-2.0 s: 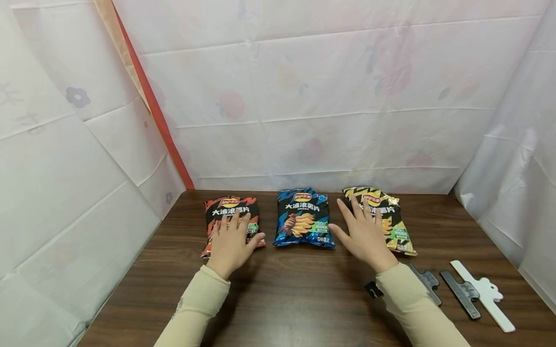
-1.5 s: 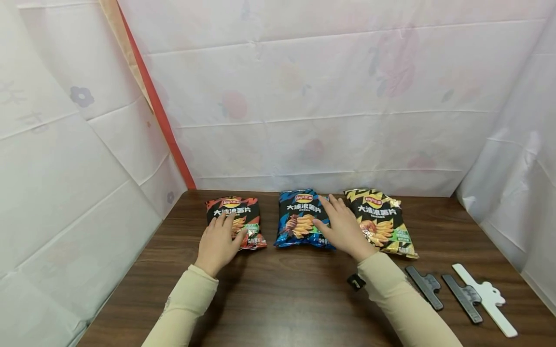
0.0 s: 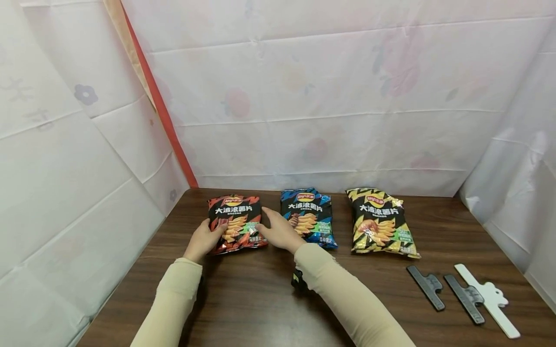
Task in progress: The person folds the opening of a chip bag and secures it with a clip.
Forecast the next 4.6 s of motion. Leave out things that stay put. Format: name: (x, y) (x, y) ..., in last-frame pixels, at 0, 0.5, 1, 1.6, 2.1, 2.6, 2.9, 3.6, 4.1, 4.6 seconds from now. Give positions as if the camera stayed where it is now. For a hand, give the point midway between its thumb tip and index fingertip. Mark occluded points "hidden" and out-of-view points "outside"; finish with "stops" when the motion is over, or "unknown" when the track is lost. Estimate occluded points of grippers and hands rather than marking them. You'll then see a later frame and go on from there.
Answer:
red Lay's chip bag: (236, 223) (237, 223) (236, 222) (237, 223) (237, 223) (238, 223) (239, 224) (242, 229) (246, 232) (252, 236)
left hand: (210, 222) (212, 225) (212, 224) (210, 222) (208, 224) (209, 225) (211, 226) (214, 231) (218, 234) (226, 237)
right hand: (251, 216) (249, 220) (246, 222) (247, 222) (249, 221) (252, 222) (254, 223) (260, 225) (265, 227) (271, 230)

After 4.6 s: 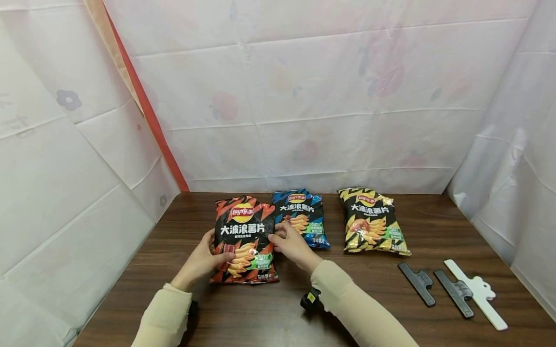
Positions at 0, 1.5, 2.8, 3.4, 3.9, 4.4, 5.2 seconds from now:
red Lay's chip bag: (244, 239) (272, 246) (300, 249) (307, 250) stops
left hand: (218, 241) (245, 242) (274, 245) (281, 245) (279, 238) stops
right hand: (263, 232) (291, 234) (318, 234) (326, 235) (327, 235) (331, 232) (335, 220)

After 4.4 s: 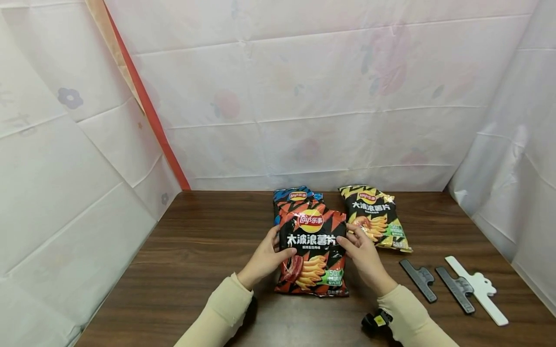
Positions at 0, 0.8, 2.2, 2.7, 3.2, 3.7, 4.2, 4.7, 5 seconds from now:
left hand: (282, 235) (283, 235) (278, 235) (274, 222) (273, 202) (286, 187) (303, 195) (306, 203) (305, 207)
right hand: (333, 230) (337, 218) (332, 223) stops

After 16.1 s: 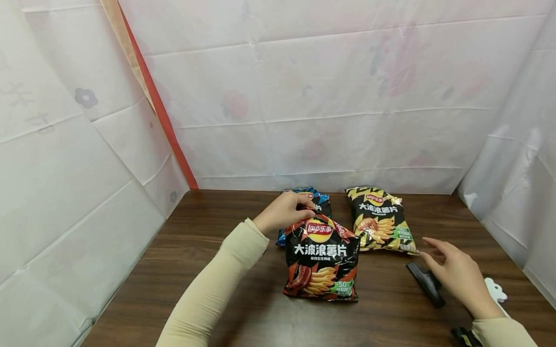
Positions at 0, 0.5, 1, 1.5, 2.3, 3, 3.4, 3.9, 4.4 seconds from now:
dark gray bag clip: (427, 284) (427, 284) (427, 284) (427, 284) (427, 284) (426, 283) (421, 275) (411, 253) (392, 234)
right hand: (415, 247) (418, 260) (418, 268) (421, 275) (424, 280) (420, 271) (413, 262) (401, 241) (384, 222)

